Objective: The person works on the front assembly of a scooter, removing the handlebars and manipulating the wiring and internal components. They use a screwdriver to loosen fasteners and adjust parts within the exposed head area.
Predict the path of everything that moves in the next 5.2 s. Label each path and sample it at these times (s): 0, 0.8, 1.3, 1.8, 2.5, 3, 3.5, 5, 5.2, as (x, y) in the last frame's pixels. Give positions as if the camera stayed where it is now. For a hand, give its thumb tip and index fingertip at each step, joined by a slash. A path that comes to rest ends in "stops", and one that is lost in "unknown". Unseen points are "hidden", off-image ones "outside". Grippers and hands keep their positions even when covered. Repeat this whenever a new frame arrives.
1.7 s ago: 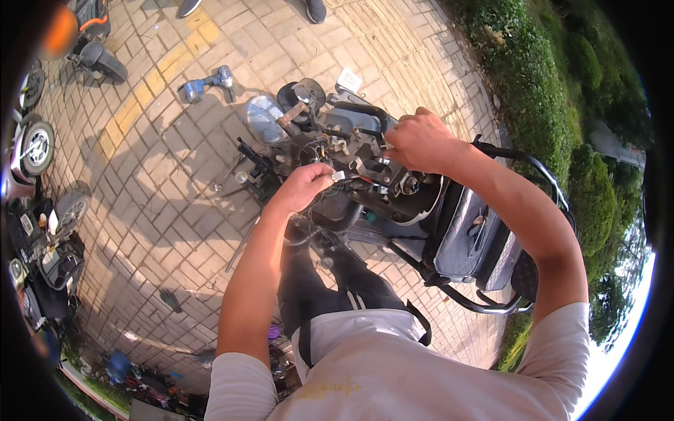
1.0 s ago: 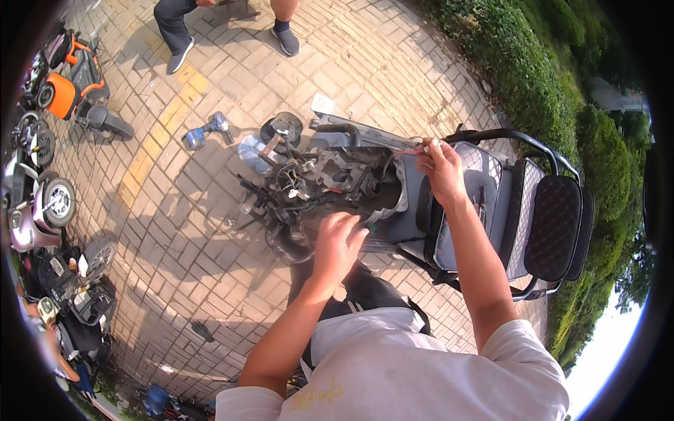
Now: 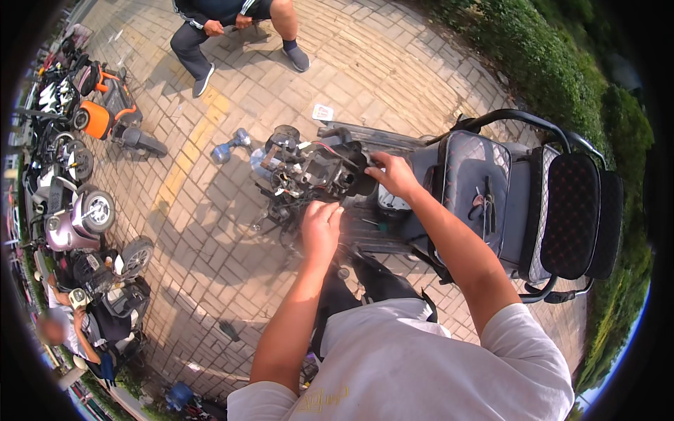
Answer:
left hand: (341, 210)/(338, 205) (336, 212)/(331, 208) (332, 208)/(326, 204) (331, 202)/(326, 201) (337, 206)/(333, 204) (343, 207)/(338, 206) (341, 208)/(335, 206) (266, 205)/(268, 206) (260, 183)/(261, 186)
right hand: (367, 170)/(371, 157) (365, 173)/(368, 159) (359, 170)/(362, 156) (356, 166)/(359, 154) (340, 133)/(341, 128) (342, 148)/(335, 140) (335, 142)/(333, 136) (368, 174)/(375, 161) (378, 176)/(384, 163)

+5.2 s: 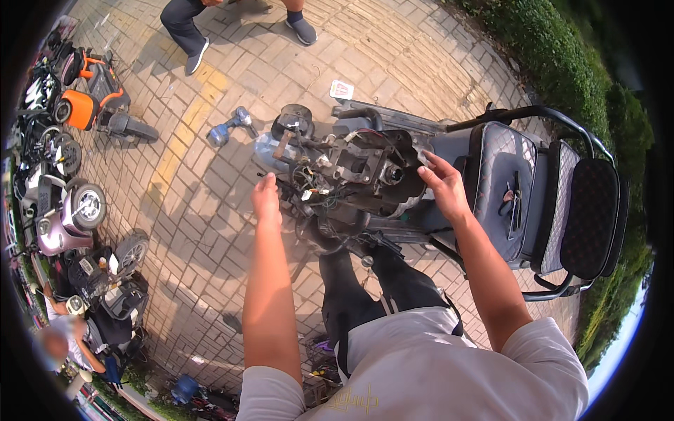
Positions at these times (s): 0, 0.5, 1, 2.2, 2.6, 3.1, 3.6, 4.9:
left hand: (273, 172)/(273, 175) (285, 152)/(288, 153) (282, 161)/(285, 162) (244, 190)/(245, 194) (256, 302)/(256, 303) (278, 339)/(280, 337) (302, 353)/(299, 348) (237, 418)/(244, 417)
right hand: (420, 169)/(424, 154) (438, 174)/(441, 159) (437, 179)/(441, 163) (425, 176)/(428, 161) (413, 163)/(414, 156) (399, 160)/(401, 153) (424, 260)/(419, 253) (370, 291)/(374, 280)

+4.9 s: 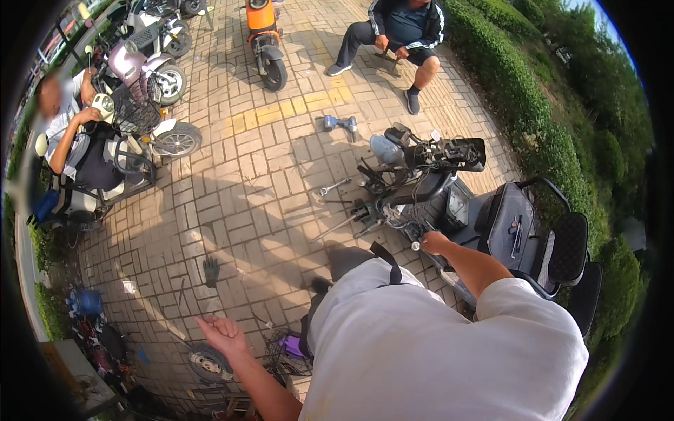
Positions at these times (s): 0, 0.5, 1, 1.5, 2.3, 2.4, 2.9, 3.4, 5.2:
round black headlight: (398, 135) (398, 135) (402, 141) (404, 132) (377, 197) (373, 189) stops
left hand: (197, 319)/(214, 319) (216, 279)/(228, 279) (208, 207)/(209, 216) (222, 138)/(218, 149) (223, 138)/(220, 146) (225, 136)/(223, 143) (232, 135)/(228, 142) (237, 130)/(234, 136) (479, 155)/(475, 155)
right hand: (421, 247)/(422, 244) (382, 207)/(385, 209) (411, 138)/(415, 140) (407, 133)/(409, 137) (389, 192)/(391, 192) (387, 185)/(388, 185) (406, 168)/(410, 172) (403, 173)/(413, 173) (473, 183)/(469, 190)

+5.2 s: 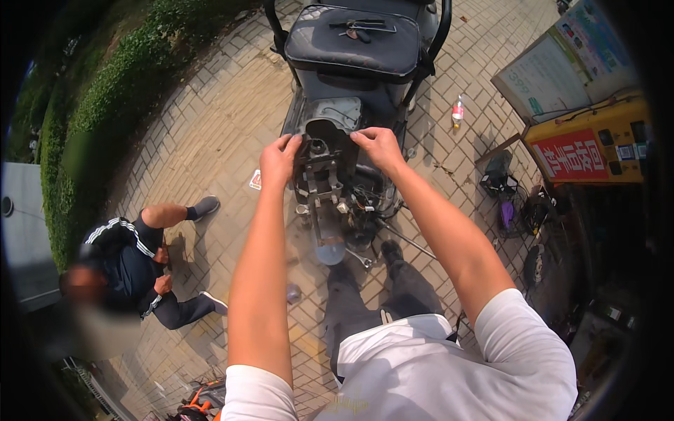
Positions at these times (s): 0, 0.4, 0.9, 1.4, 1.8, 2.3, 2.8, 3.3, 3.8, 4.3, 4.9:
round black headlight: (361, 229) (361, 229) (361, 229) (361, 229) (361, 229) (361, 229) (361, 229) (361, 229) (361, 229) (361, 227) (375, 237)
wiring bundle with white connectors: (363, 198) (363, 198) (363, 198) (363, 198) (363, 198) (363, 198) (363, 198) (363, 198) (363, 198) (347, 212) (361, 208)
left hand: (298, 135)/(290, 135) (300, 136)/(296, 136) (299, 139)/(294, 140) (300, 138)/(296, 139) (303, 133)/(297, 133) (301, 127)/(296, 128) (304, 128)/(299, 128) (305, 128)/(300, 129) (296, 133)/(290, 135) (279, 131)/(276, 135) (277, 134)/(276, 137)
right hand: (352, 135)/(357, 134) (353, 133)/(357, 135) (348, 132)/(359, 139) (359, 132)/(366, 143) (427, 272)/(429, 283) (442, 336)/(436, 343) (440, 337)/(436, 344) (436, 336)/(432, 344) (371, 258)/(375, 258) (350, 221)/(363, 209) (384, 228)/(384, 224)

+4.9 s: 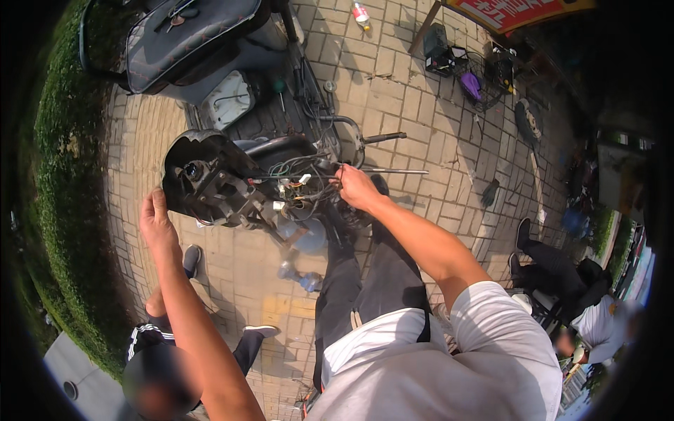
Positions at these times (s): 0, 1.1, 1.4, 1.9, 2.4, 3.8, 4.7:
round black headlight: (342, 197) (355, 130) (332, 101) (333, 134) stops
wiring bundle with white connectors: (300, 187) (301, 163) (304, 154) (311, 168) (311, 168) (303, 163) (303, 163)
left hand: (156, 191)/(163, 190) (174, 202)/(172, 200) (174, 204)/(172, 201) (177, 198)/(174, 195) (172, 195)/(172, 192) (177, 195)/(174, 194) (181, 186)/(180, 185)
right hand: (344, 186)/(342, 181) (336, 121)/(336, 119) (323, 112)/(322, 110) (330, 152)/(329, 148) (335, 158)/(330, 142) (266, 195)/(278, 198) (402, 229)/(412, 228)

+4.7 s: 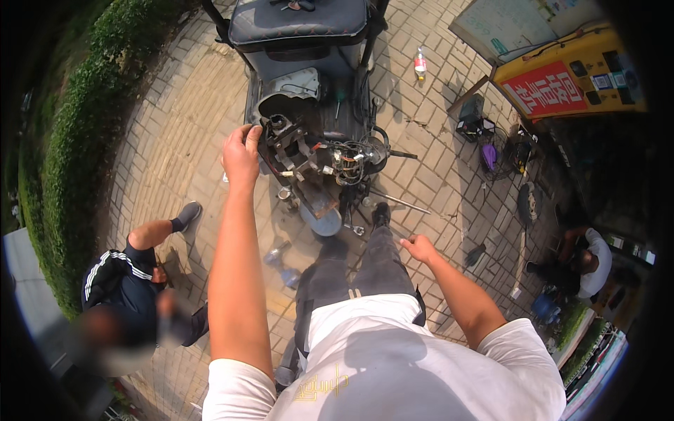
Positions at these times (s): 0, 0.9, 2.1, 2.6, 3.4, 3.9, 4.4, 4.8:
black scooter front housing with metal bracket: (292, 149) (295, 136) (290, 137) (282, 142) stops
left hand: (258, 129)/(252, 129) (260, 125)/(252, 126) (257, 120)/(249, 122) (290, 240)/(280, 230) (465, 230)/(455, 224) (513, 239)/(512, 235) (507, 280)/(500, 281) (497, 287)/(490, 286)
right hand: (401, 243)/(408, 247) (443, 312)/(439, 319) (436, 329)/(432, 334) (428, 325)/(423, 331) (434, 352)/(426, 352) (454, 338)/(446, 337) (490, 357)/(486, 357) (499, 315)/(496, 315)

